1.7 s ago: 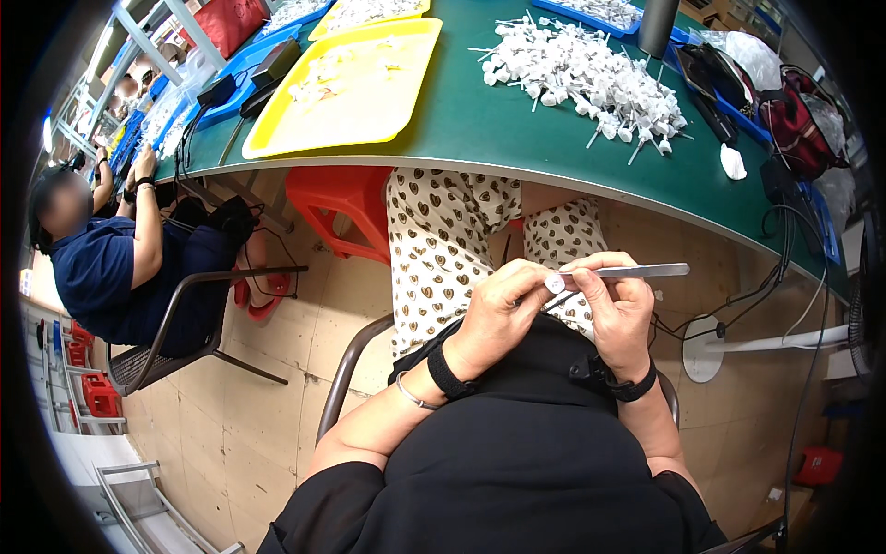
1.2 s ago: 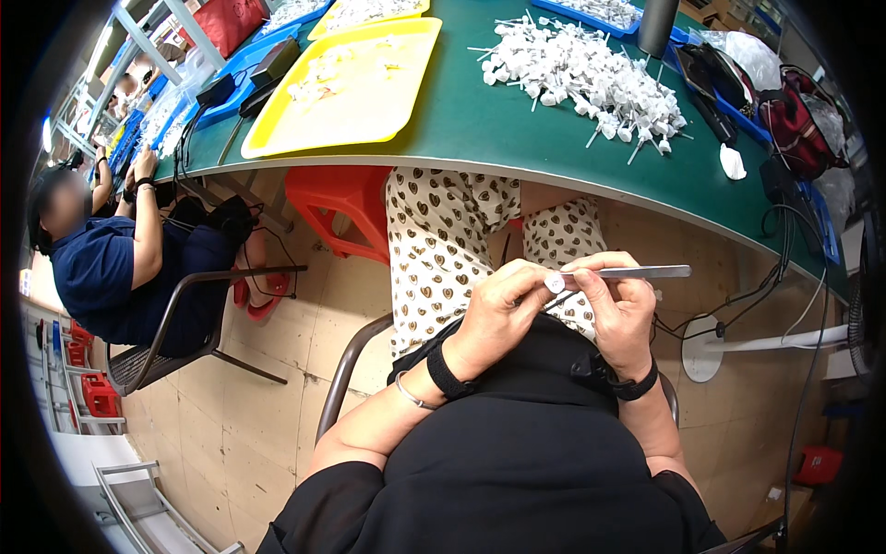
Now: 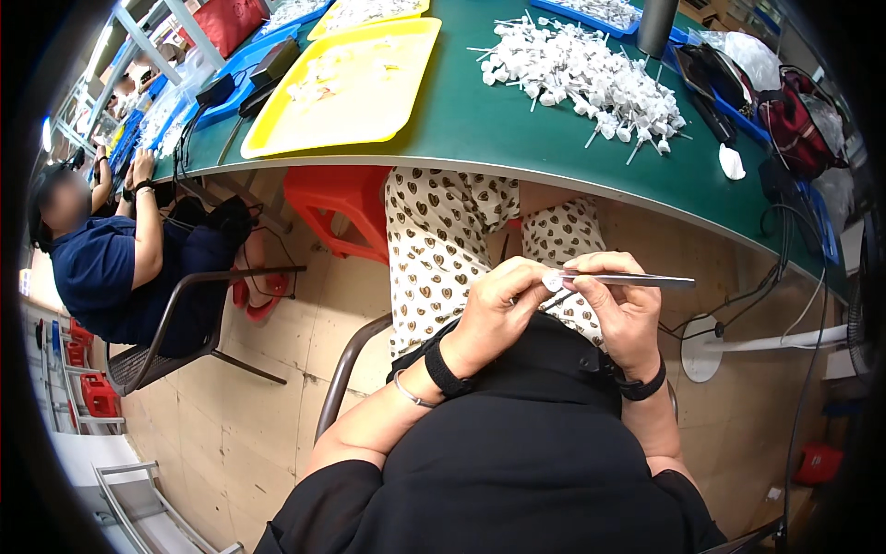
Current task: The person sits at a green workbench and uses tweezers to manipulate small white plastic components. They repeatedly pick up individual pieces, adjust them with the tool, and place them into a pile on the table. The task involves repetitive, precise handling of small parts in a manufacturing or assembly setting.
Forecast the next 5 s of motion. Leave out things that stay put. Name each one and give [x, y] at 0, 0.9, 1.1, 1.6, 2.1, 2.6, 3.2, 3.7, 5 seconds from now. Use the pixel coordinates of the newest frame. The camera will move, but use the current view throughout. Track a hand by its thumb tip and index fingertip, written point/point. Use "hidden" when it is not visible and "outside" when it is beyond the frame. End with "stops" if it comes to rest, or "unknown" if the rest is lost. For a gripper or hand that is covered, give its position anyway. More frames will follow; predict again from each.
metal tweezers: [629, 280] [624, 278] [624, 278] [625, 280] [623, 278] [620, 281] [633, 260] [633, 254] [626, 276]
left hand: [550, 286]/[552, 278] [549, 286]/[554, 274] [550, 288]/[556, 273] [548, 286]/[555, 270] [547, 290]/[558, 274] [549, 292]/[561, 277] [545, 282]/[552, 270] [538, 275]/[546, 262] [549, 277]/[556, 267]
right hand: [576, 280]/[575, 265] [572, 277]/[570, 268] [571, 279]/[570, 270] [571, 278]/[571, 268] [572, 278]/[572, 271] [569, 282]/[571, 280] [594, 263]/[591, 250] [602, 253]/[597, 244] [580, 272]/[576, 263]

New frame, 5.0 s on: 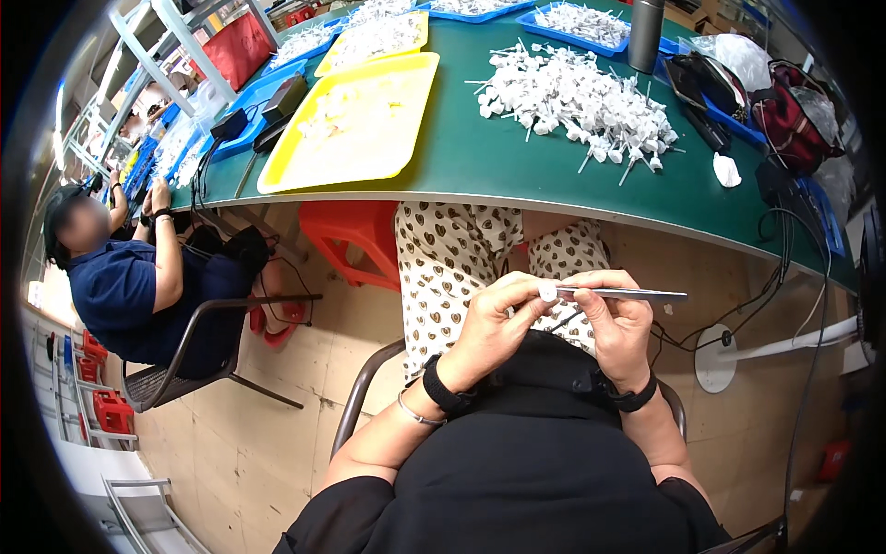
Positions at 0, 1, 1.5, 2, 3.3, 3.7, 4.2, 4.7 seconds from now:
metal tweezers: [622, 294] [625, 292] [627, 286] [637, 281] [635, 282] [621, 295] [617, 302] [615, 301]
small white plastic component: hidden hidden hidden hidden [538, 282] [546, 292] [546, 298] [549, 299]
left hand: [550, 299]/[556, 289] [554, 310]/[560, 280] [543, 300]/[546, 270] [400, 110]/[375, 79] [542, 284]/[543, 277] [549, 300]/[547, 293] stops
right hand: [577, 292]/[573, 284] [584, 294]/[586, 278] [598, 285]/[596, 271] [605, 277]/[601, 265] [606, 281]/[601, 269] [579, 293]/[579, 280] [569, 297]/[570, 287] [569, 295]/[570, 287]

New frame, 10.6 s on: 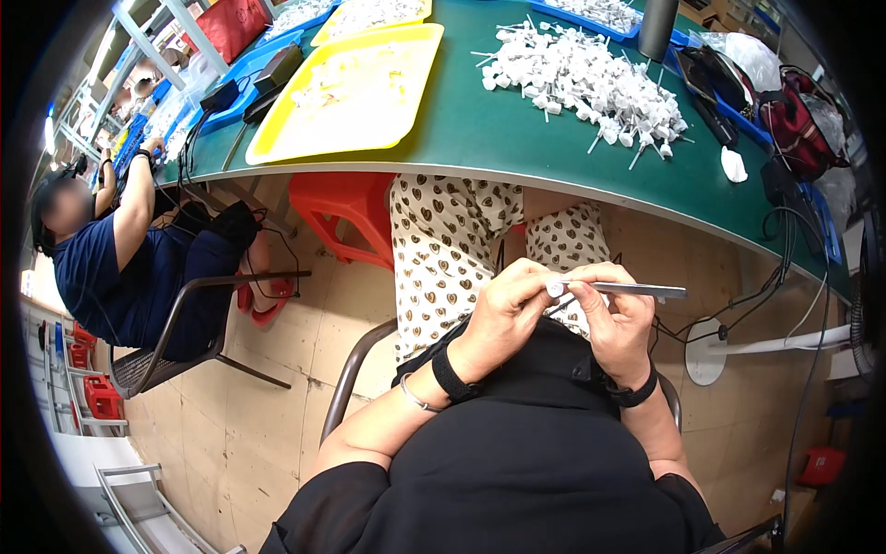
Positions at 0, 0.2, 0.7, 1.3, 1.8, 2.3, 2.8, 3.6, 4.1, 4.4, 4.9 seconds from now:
metal tweezers: [623, 288] [623, 289] [628, 293] [639, 272] [646, 270] [645, 269] [652, 269] [631, 281] [622, 292] stops
small white plastic component: [555, 288] [555, 289] [554, 289] [529, 252] [502, 215] hidden hidden hidden hidden hidden hidden
left hand: [554, 292]/[563, 281] [554, 292]/[563, 281] [555, 291]/[563, 281] [531, 280]/[555, 259] [486, 204]/[498, 177] [509, 93]/[508, 79] [542, 97]/[531, 92] [550, 286]/[549, 278] stops
right hand: [572, 283]/[572, 278] [570, 285]/[571, 276] [576, 290]/[579, 280] [602, 269]/[605, 252] [608, 265]/[611, 250] [604, 265]/[607, 250] [611, 262]/[613, 247] [588, 277]/[591, 262] [572, 282]/[572, 275] stops

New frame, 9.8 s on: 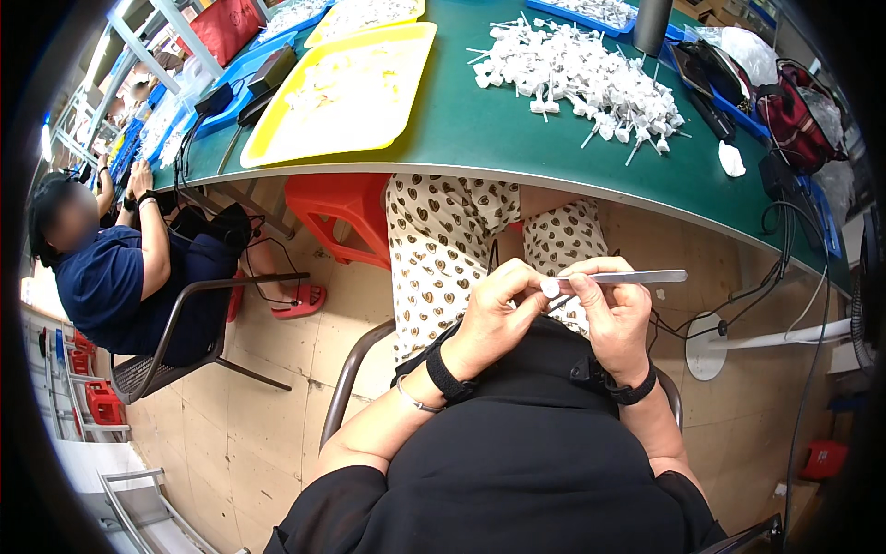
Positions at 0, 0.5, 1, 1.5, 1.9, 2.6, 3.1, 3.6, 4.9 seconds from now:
metal tweezers: [622, 277] [622, 277] [624, 278] [621, 291] [636, 289] [622, 287] [622, 284] [614, 293] [638, 269]
small white plastic component: [550, 287] [550, 288] [551, 289] [552, 292] [550, 288] [550, 288] [553, 293] [557, 303] [502, 235]
left hand: [547, 291]/[546, 290] [545, 296]/[546, 289] [548, 293]/[546, 291] [550, 300]/[553, 293] [549, 291]/[549, 292] [550, 291]/[549, 291] [552, 296]/[550, 295] [549, 304]/[550, 299] [493, 225]/[493, 212]
right hand: [574, 276]/[572, 273] [575, 277]/[573, 273] [576, 278]/[575, 276] [570, 289]/[572, 285] [576, 285]/[579, 274] [569, 286]/[567, 277] [570, 285]/[570, 282] [566, 294]/[569, 296] [594, 267]/[595, 254]

